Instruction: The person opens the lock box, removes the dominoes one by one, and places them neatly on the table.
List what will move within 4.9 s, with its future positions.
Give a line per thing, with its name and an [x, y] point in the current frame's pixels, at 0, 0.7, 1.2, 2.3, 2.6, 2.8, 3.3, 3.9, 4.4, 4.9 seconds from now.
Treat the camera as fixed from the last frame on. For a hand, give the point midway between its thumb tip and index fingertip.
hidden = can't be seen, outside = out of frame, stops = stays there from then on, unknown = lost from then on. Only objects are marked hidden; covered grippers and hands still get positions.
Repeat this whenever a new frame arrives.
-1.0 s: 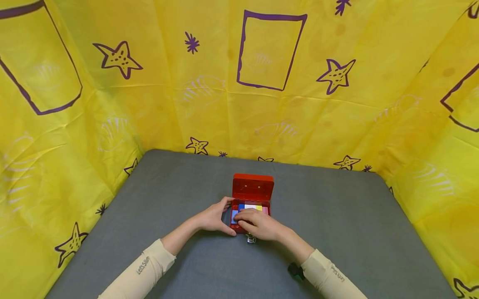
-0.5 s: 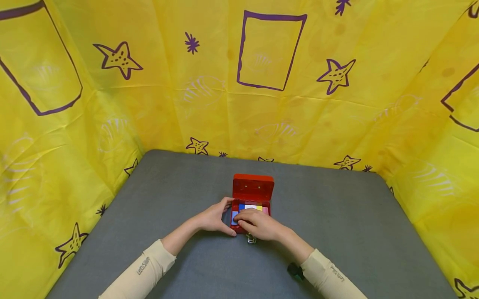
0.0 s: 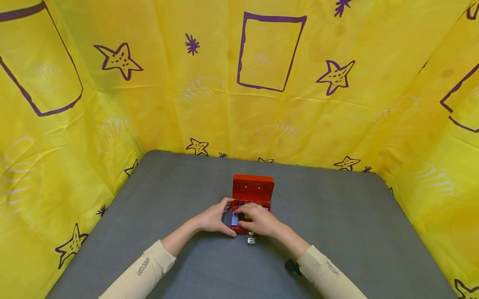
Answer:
light blue domino: [234, 219] [235, 219] [235, 219] [237, 218] [238, 216] [239, 215] [244, 212] [256, 209] [269, 208] [275, 212]
right hand: [233, 220] [231, 221] [231, 221] [233, 220] [234, 218] [236, 216] [242, 213] [255, 210] [267, 210] [273, 213]

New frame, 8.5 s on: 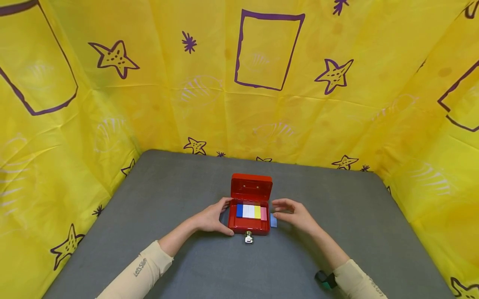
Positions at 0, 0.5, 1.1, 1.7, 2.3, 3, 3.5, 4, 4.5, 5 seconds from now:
right hand: [271, 210] [263, 209] [255, 209] [247, 211] [241, 213] [235, 215] [233, 217] stops

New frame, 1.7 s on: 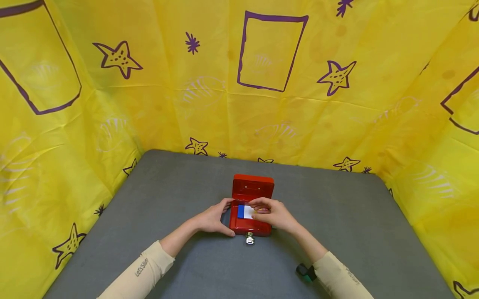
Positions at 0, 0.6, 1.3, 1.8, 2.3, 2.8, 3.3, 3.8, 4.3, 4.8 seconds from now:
right hand: [248, 212] [242, 214] [237, 216] [234, 218] [233, 220] stops

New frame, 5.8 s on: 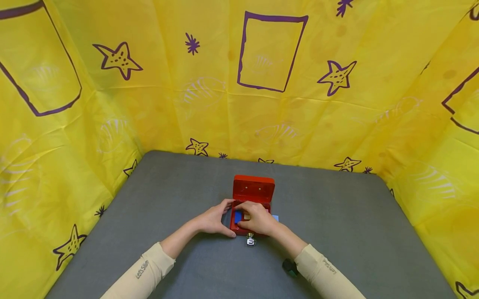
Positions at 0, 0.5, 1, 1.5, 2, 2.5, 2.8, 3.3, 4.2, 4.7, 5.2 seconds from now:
dark blue domino: [238, 217] [242, 217] [248, 216] [255, 215] [263, 215] [272, 215] [276, 215] [281, 217] [284, 221] stops
right hand: [233, 218] [237, 218] [245, 219] [251, 218] [261, 216] [270, 215] [273, 217] [279, 219] [281, 223] stops

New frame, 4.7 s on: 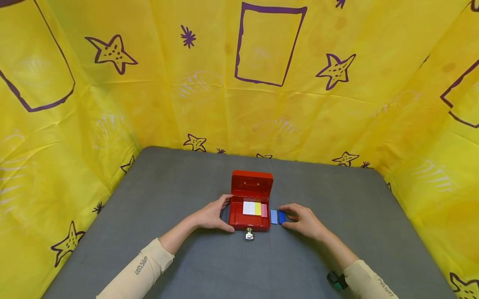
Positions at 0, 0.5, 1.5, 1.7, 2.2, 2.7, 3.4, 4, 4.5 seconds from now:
right hand: [278, 219] [278, 219] [278, 219] [278, 219] [280, 217] [283, 212] [281, 210] [275, 206] [267, 203]

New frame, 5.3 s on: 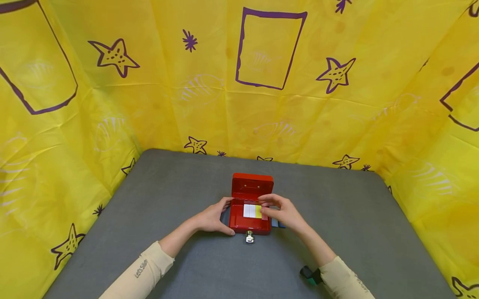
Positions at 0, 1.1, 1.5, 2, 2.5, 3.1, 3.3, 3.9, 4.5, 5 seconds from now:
white domino: [246, 211] [246, 211] [246, 211] [246, 211] [246, 211] [245, 213] [244, 213] [239, 216] stops
right hand: [258, 207] [250, 211] [249, 212] [247, 214] [243, 216] [240, 217] [239, 217] [235, 219] [233, 220] [235, 216]

